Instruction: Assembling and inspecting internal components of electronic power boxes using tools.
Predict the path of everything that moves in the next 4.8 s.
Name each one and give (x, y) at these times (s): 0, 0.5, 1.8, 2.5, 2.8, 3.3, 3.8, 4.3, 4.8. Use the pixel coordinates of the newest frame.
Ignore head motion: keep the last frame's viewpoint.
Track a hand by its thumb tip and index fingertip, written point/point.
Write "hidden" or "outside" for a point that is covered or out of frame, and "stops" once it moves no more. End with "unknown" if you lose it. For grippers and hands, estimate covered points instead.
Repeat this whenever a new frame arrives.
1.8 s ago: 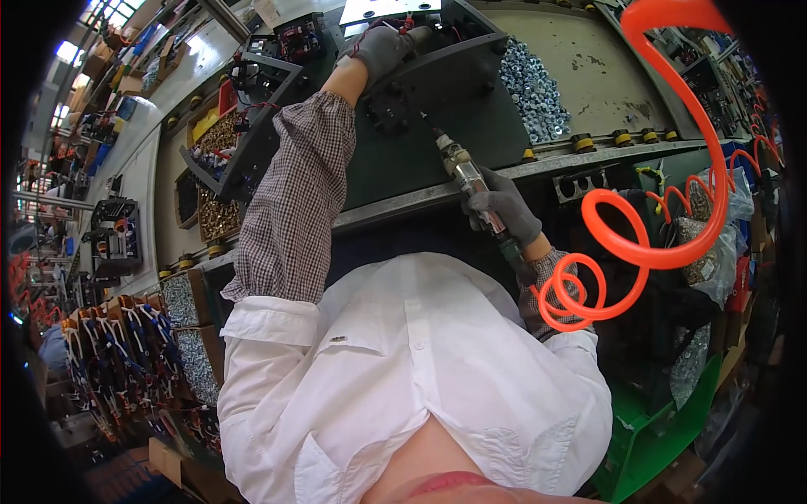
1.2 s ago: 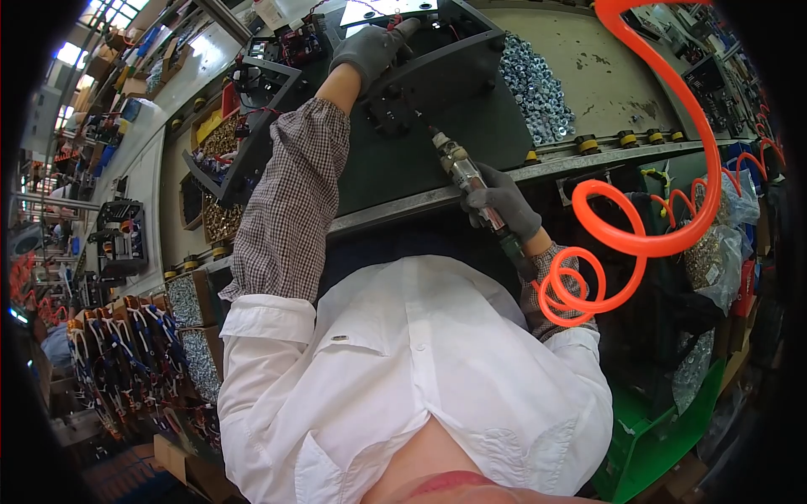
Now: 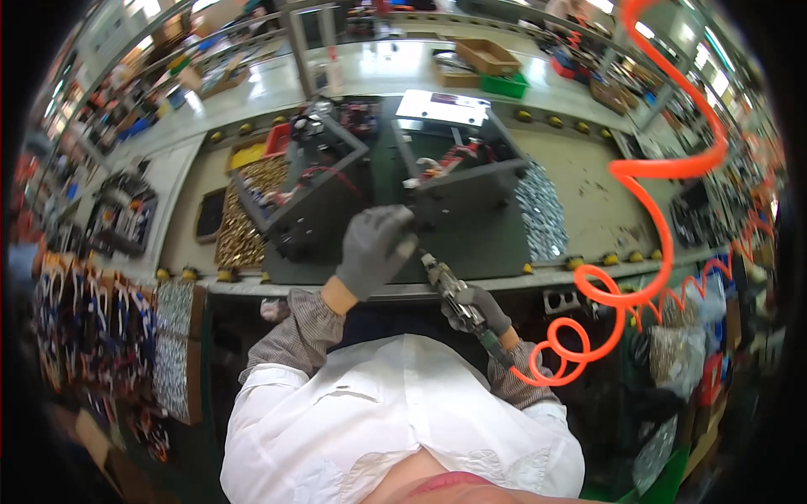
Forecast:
pneumatic screwdriver with orange coiled hose: (459, 300) (429, 301) (406, 327) (482, 293) (488, 283) (479, 268) (472, 267) (507, 303) (559, 344)
left hand: (411, 239)/(408, 218) (178, 365)/(168, 363) (342, 249)/(361, 249) (419, 225)/(418, 218) (427, 147)/(427, 133) (438, 163)/(435, 161) (438, 162)/(434, 159) (473, 199)/(475, 181) (438, 151)/(429, 153)
right hand: (459, 295)/(446, 294) (462, 283)/(444, 284) (442, 342)/(412, 312) (485, 331)/(470, 296) (485, 299)/(472, 277) (477, 285)/(465, 267) (469, 282)/(459, 261) (512, 319)/(488, 298) (569, 334)/(553, 339)

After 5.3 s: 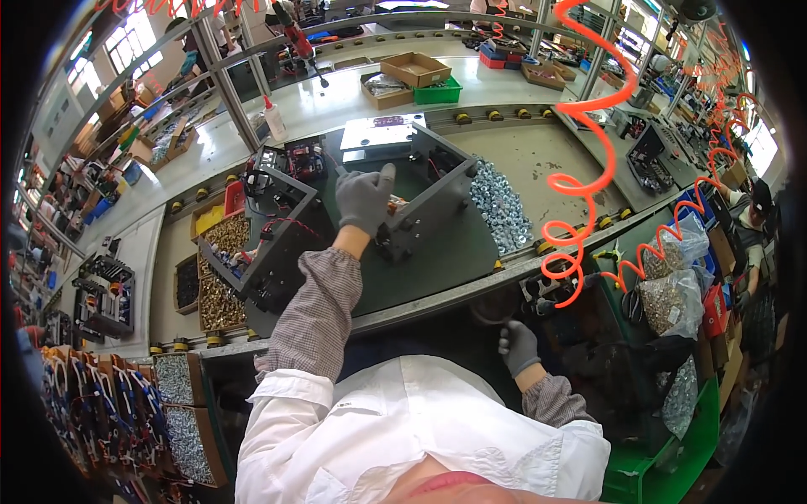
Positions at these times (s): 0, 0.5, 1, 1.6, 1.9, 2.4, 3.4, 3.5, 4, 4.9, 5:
dark gray power box chassis: (416, 195) (430, 202) (416, 200) (385, 214) stops
dark gray power box chassis: (267, 239) (267, 239) (275, 229) (279, 250) (262, 242) (270, 254) (276, 286) (276, 280) (299, 275) (291, 268) (291, 268)
left hand: (393, 170)/(383, 189) (397, 247)/(394, 251) (288, 245)/(280, 228) (260, 249)/(260, 252) (233, 256)/(209, 246) (255, 277)/(253, 272) (252, 283)/(248, 271) (264, 284)/(270, 286) (292, 289)/(305, 281) (298, 253)/(298, 253) (299, 253)/(298, 253)
right hand: (514, 318)/(507, 317) (489, 189)/(472, 187) (415, 227)/(429, 203) (313, 250)/(310, 226) (251, 284)/(247, 262) (358, 226)/(359, 219) (314, 286)/(302, 261) (316, 241)/(308, 220) (321, 240)/(334, 235) (267, 169)/(257, 165) (270, 172)/(260, 170)

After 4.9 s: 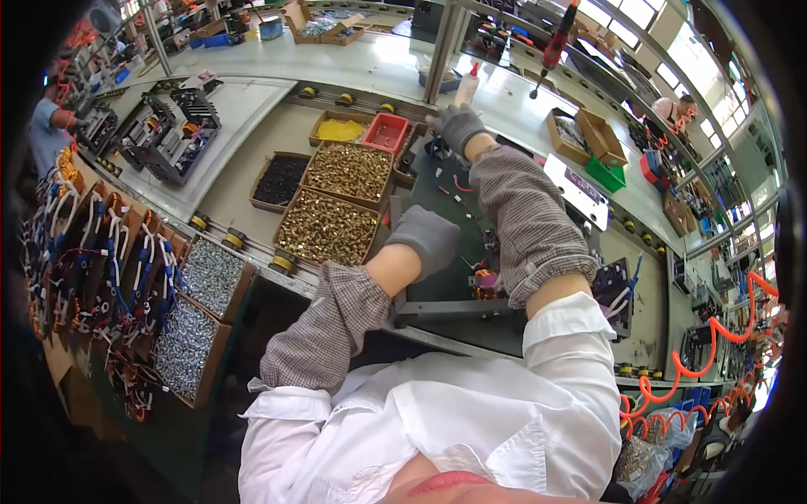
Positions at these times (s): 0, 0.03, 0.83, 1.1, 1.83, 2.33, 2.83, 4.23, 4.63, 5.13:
dark gray power box chassis: (608, 296) (608, 296) (608, 296) (608, 296) (608, 296) (608, 296) (608, 296) (608, 296) (608, 296) (560, 303)
dark gray power box chassis: (456, 283) (456, 283) (456, 283) (456, 283) (471, 302) (473, 317) (465, 279) (490, 282) stops
circuit board module with heat sink: (444, 136) (443, 139) (432, 114) (401, 149) (474, 246) (459, 273) hidden (442, 250) stops
circuit board module with heat sink: (510, 168) (510, 168) (510, 168) (510, 168) (510, 168) (510, 168) (510, 168) (567, 71) (621, 198) (600, 253)
left hand: (442, 247)/(438, 244) (443, 247)/(439, 244) (443, 171)/(389, 140) (325, 161)/(361, 131) (469, 253)/(456, 211) (444, 288)/(440, 250) (446, 300)/(437, 249) (484, 231)/(465, 160) (595, 189)/(591, 172) (587, 265)/(588, 228)
right hand: (446, 134)/(436, 122) (445, 139)/(434, 128) (440, 5)/(453, 23) (484, 59)/(481, 58) (482, 322)/(489, 308) (481, 335)/(486, 325) (471, 292)/(484, 264) (601, 74)/(602, 63) (662, 182)/(679, 161) (597, 296)/(625, 284)

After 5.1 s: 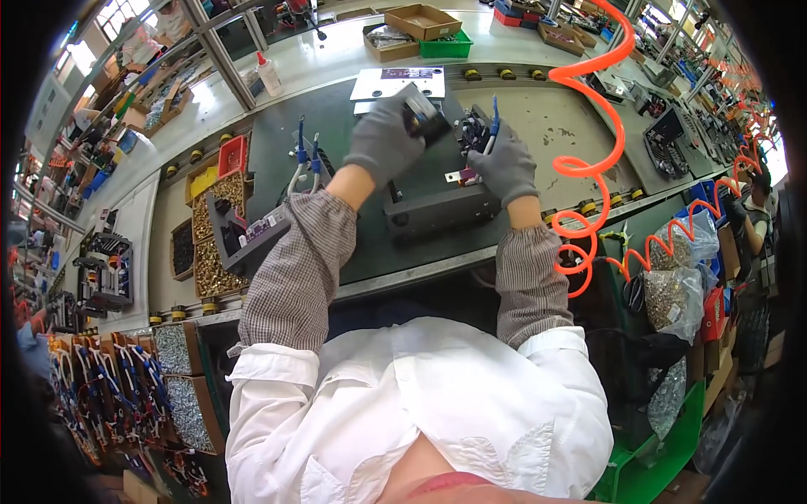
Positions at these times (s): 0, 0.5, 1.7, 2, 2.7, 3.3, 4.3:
pneumatic screwdriver with orange coiled hose: hidden hidden (549, 282) (541, 285) (408, 318) (384, 297) (378, 306)
dark gray power box chassis: (444, 189) (457, 206) (422, 148) stops
dark gray power box chassis: (265, 227) (265, 227) (300, 193) (289, 204) stops
circuit board module with heat sink: (419, 118) (443, 206) (391, 157) stops
left hand: (420, 138)/(398, 106) (424, 212)/(429, 190) (320, 199)/(287, 195) (302, 211)/(272, 189) (226, 268)/(212, 263) (183, 338)/(168, 336) (146, 352)/(149, 345)
right hand: (473, 157)/(502, 127) (488, 185)/(532, 161) (484, 287)/(480, 279) (560, 266)/(548, 266) (471, 315)/(428, 285) (434, 282)/(400, 273) (415, 295)/(390, 277)

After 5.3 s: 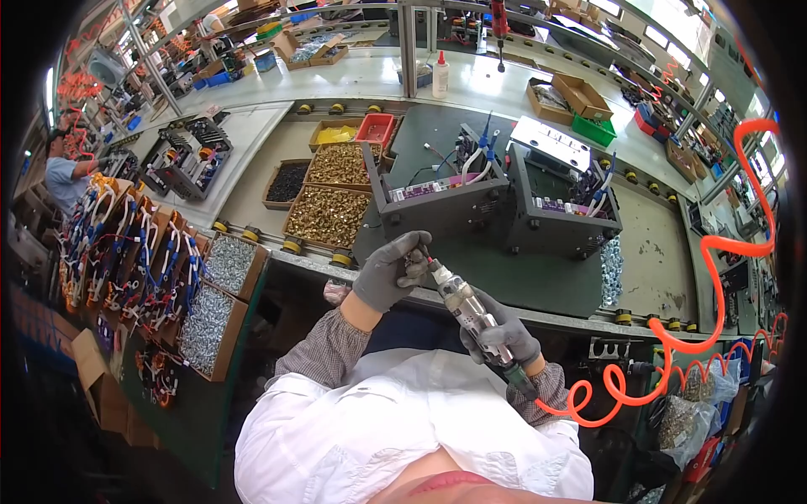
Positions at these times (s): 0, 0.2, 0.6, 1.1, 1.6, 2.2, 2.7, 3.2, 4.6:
pneumatic screwdriver with orange coiled hose: (474, 316) (473, 312) (506, 287) (489, 291) (483, 283) (478, 289) (467, 321) (464, 306) (441, 303)
left hand: (408, 234)/(424, 241) (414, 234)/(428, 240) (419, 229)/(433, 238) (406, 179)/(412, 181) (396, 176)/(410, 179) (411, 145)/(417, 152) (427, 237)/(433, 246) (414, 219)/(406, 228) (427, 172)/(404, 179)
right hand: (484, 340)/(457, 289) (479, 340)/(460, 285) (496, 314)/(497, 263) (482, 314)/(480, 269) (476, 306)/(475, 262) (476, 315)/(470, 261) (468, 353)/(463, 292) (458, 338)/(464, 281) (442, 320)/(438, 271)

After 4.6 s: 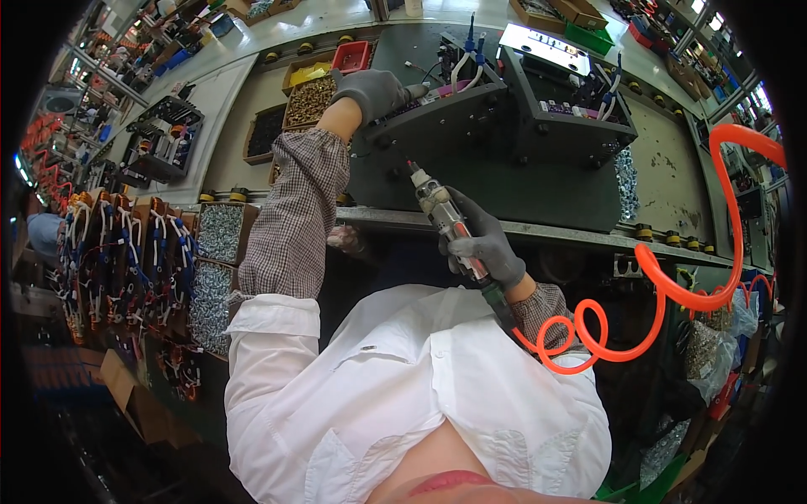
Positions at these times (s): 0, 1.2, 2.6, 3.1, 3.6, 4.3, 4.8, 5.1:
pneumatic screwdriver with orange coiled hose: (451, 228) (459, 232) (480, 257) (460, 231) (443, 229) (462, 235) (473, 251) (476, 251)
left hand: (412, 89)/(388, 100) (396, 169)/(416, 176) (432, 165)/(446, 179) (399, 72)/(364, 87) (419, 90)/(374, 103) (325, 146)/(340, 140) (405, 177)/(426, 186) (407, 170)/(428, 183)
right hand: (456, 248)/(442, 193) (464, 256)/(453, 203) (479, 280)/(479, 219) (464, 257)/(456, 198) (450, 258)/(439, 200) (476, 263)/(454, 206) (491, 279)/(465, 226) (492, 275)/(467, 226)

